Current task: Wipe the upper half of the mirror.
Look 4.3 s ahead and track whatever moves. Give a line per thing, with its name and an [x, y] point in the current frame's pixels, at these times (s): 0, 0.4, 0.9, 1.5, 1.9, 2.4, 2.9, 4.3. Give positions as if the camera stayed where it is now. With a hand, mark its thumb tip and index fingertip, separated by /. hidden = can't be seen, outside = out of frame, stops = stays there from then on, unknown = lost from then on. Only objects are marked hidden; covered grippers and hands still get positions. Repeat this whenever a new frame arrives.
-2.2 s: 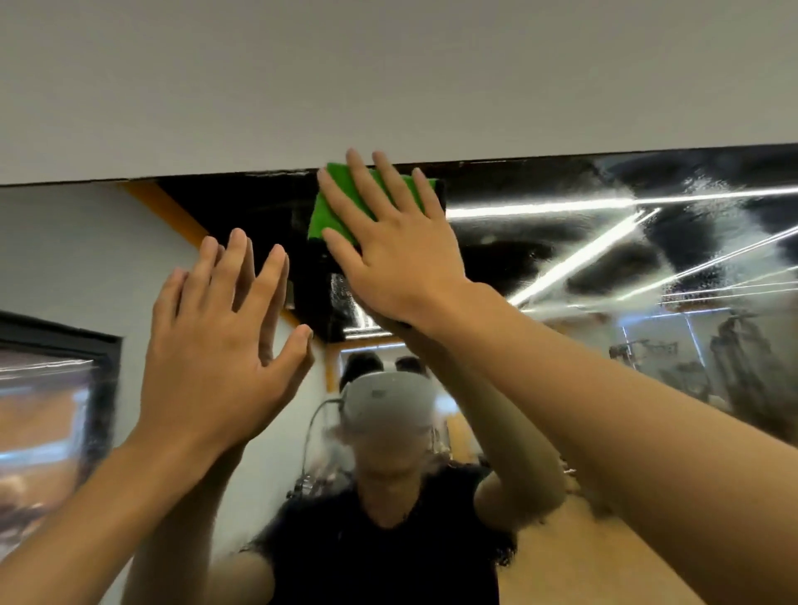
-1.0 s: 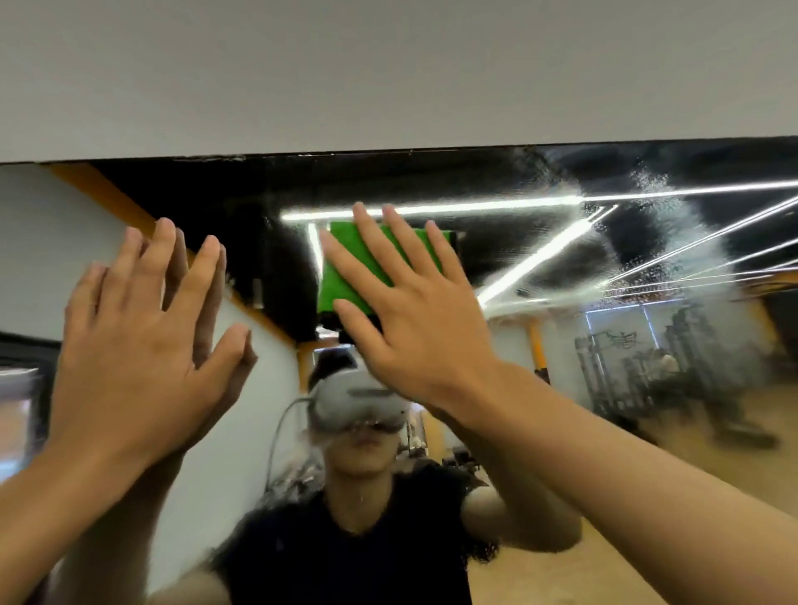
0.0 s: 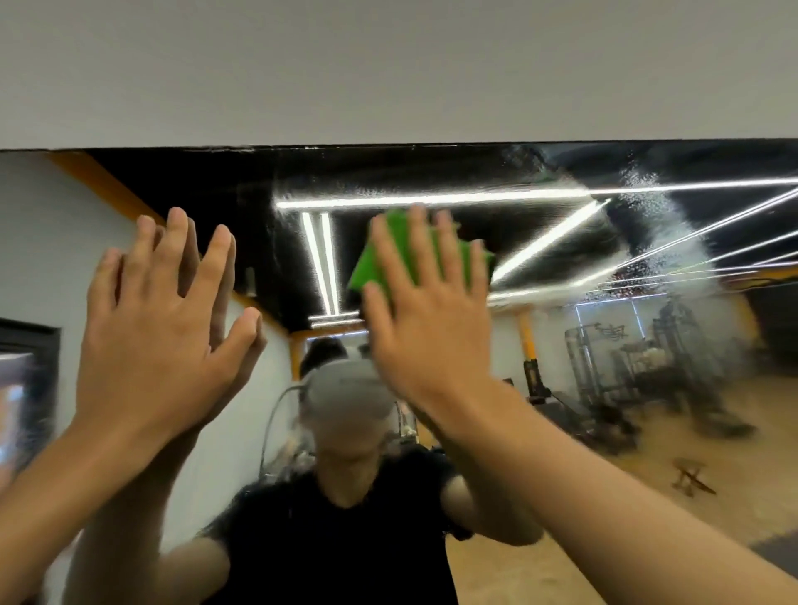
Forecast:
green and black cleaning cloth: [418, 258] [497, 219] [467, 154] [504, 174] [556, 195] [602, 191] [655, 194] [556, 270]
left hand: [248, 309]/[221, 231] [253, 312]/[219, 233] [254, 305]/[220, 226] [252, 301]/[215, 224] [250, 304]/[215, 225] [470, 279]/[435, 209] [487, 280]/[456, 213] [478, 279]/[453, 212]
right hand: [372, 282]/[385, 216] [455, 221]/[480, 169] [422, 151]/[441, 103] [461, 164]/[495, 121] [531, 204]/[531, 154] [564, 198]/[565, 151] [633, 208]/[610, 161] [530, 299]/[508, 241]

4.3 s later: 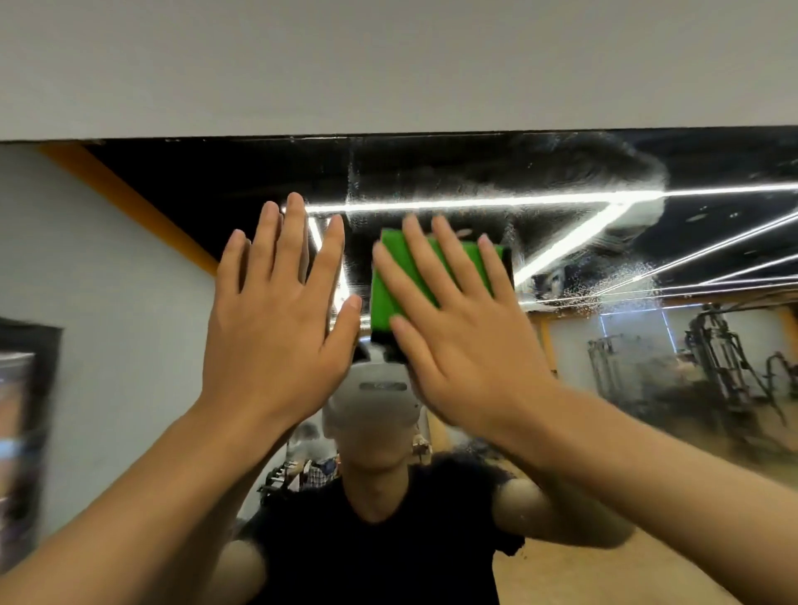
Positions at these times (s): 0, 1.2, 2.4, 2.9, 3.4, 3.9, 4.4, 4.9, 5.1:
green and black cleaning cloth: [438, 281] [508, 191] [602, 211] [508, 161] [458, 176] [420, 144] [534, 143] [460, 158] [540, 155]
right hand: [401, 315]/[386, 246] [478, 209]/[466, 152] [575, 224]/[581, 168] [474, 179]/[468, 123] [420, 191]/[414, 132] [376, 145]/[388, 90] [490, 139]/[506, 93] [427, 167]/[420, 110] [501, 156]/[515, 106]

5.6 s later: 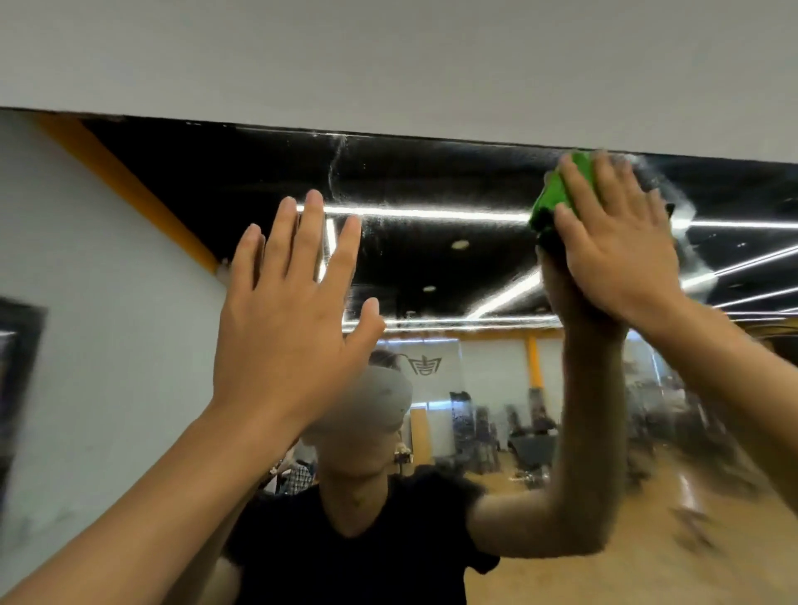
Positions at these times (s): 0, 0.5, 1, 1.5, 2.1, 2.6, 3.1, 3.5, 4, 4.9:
green and black cleaning cloth: [591, 201] [560, 182] [617, 184] [618, 182] [707, 184] [751, 192] [682, 259] [620, 254] [671, 249] [757, 260]
left hand: [365, 293]/[342, 211] [367, 295]/[342, 213] [413, 282]/[365, 221] [564, 300]/[526, 226] [563, 299]/[528, 226] [554, 302]/[523, 228] [564, 300]/[526, 229] [570, 298]/[532, 226] [562, 300]/[529, 228] [558, 304]/[535, 228]
right hand: [559, 213]/[563, 161] [534, 187]/[542, 138] [584, 181]/[603, 133] [585, 192]/[609, 142] [673, 190]/[689, 138] [732, 203]/[730, 154] [662, 289]/[636, 230] [592, 286]/[580, 221] [633, 276]/[633, 211] [720, 286]/[711, 225]

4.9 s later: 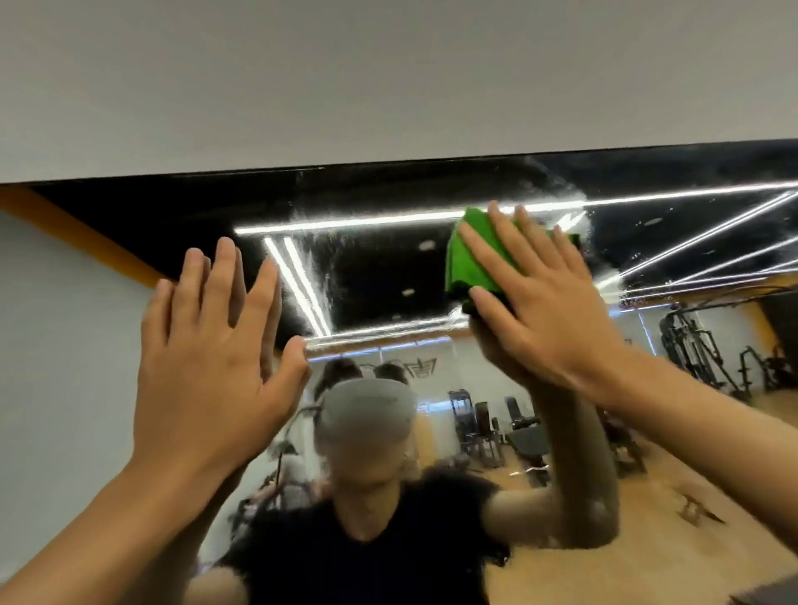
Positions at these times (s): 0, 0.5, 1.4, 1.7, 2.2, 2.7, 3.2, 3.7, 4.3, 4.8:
green and black cleaning cloth: [509, 258] [377, 220] [320, 205] [520, 198] [372, 202] [329, 195] [441, 183] [561, 183] [596, 197] [624, 200]
left hand: [293, 334]/[265, 255] [286, 333]/[254, 256] [285, 336]/[250, 258] [285, 336]/[252, 258] [284, 337]/[254, 262] [284, 339]/[251, 261] [285, 337]/[253, 262] [287, 336]/[252, 260] [362, 349]/[271, 260] [521, 297]/[485, 227]
right hand: [475, 291]/[469, 226] [344, 252]/[326, 191] [281, 237]/[267, 181] [497, 212]/[496, 161] [336, 232]/[328, 173] [283, 223]/[284, 160] [392, 188]/[411, 137] [529, 188]/[549, 144] [566, 211]/[563, 162] [595, 228]/[576, 174]

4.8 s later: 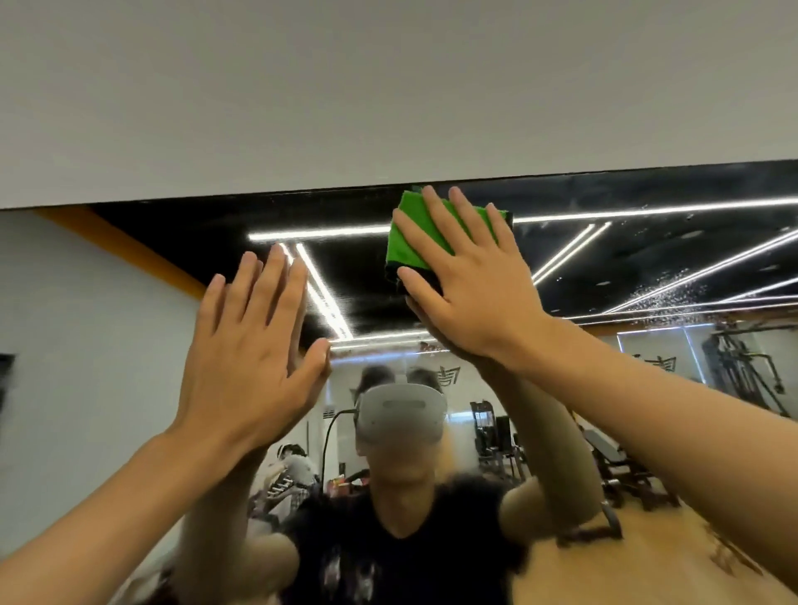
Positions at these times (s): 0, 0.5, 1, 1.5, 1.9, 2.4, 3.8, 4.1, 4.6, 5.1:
green and black cleaning cloth: [448, 236] [360, 210] [493, 201] [523, 199] [418, 254] [400, 301] [566, 212] [352, 206] [499, 209] [421, 232]
left hand: [320, 334]/[294, 260] [324, 334]/[291, 260] [323, 335]/[290, 262] [323, 335]/[290, 261] [319, 336]/[286, 264] [320, 335]/[286, 262] [325, 337]/[294, 264] [329, 337]/[296, 264] [328, 336]/[297, 265] [324, 337]/[310, 273]
right hand: [407, 265]/[404, 207] [316, 229]/[328, 174] [444, 206]/[471, 157] [477, 199]/[505, 156] [392, 285]/[379, 230] [361, 339]/[360, 277] [526, 220]/[547, 173] [314, 215]/[306, 170] [482, 224]/[473, 179] [406, 259]/[392, 208]

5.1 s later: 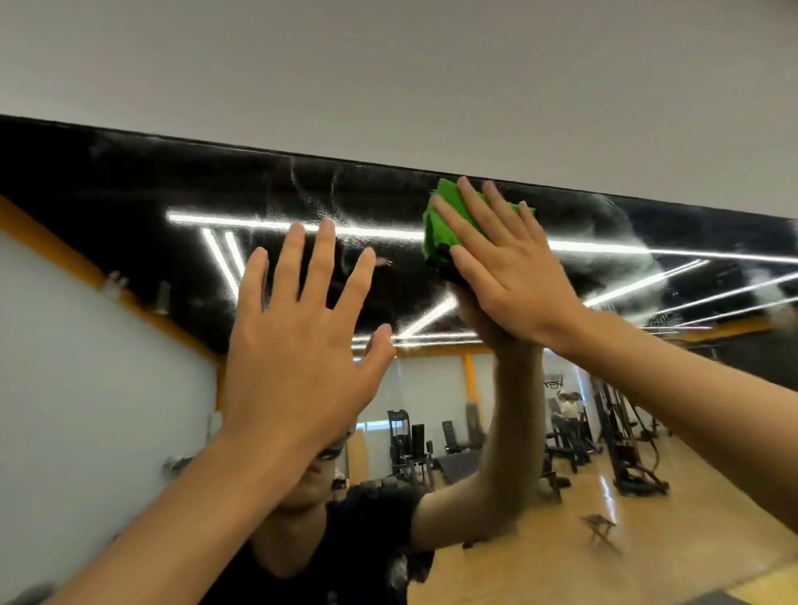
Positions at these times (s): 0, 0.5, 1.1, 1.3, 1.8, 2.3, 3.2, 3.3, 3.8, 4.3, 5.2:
green and black cleaning cloth: [476, 226] [539, 211] [626, 224] [623, 226] [680, 236] [605, 224] [690, 224] [612, 213] [722, 254] [731, 276] [644, 325]
left hand: [382, 322]/[358, 253] [370, 326]/[356, 250] [366, 332]/[342, 254] [514, 335]/[488, 263] [546, 328]/[528, 262] [546, 328]/[525, 263] [547, 327]/[524, 261] [546, 328]/[523, 261] [561, 326]/[526, 262] [558, 328]/[528, 260] [551, 331]/[528, 258]
right hand: [461, 250]/[444, 199] [511, 215]/[511, 170] [601, 232]/[589, 190] [597, 233]/[589, 191] [660, 250]/[643, 208] [581, 245]/[564, 200] [656, 208]/[671, 185] [585, 214]/[596, 174] [695, 241]/[717, 218] [707, 279]/[707, 243] [617, 360]/[601, 305]

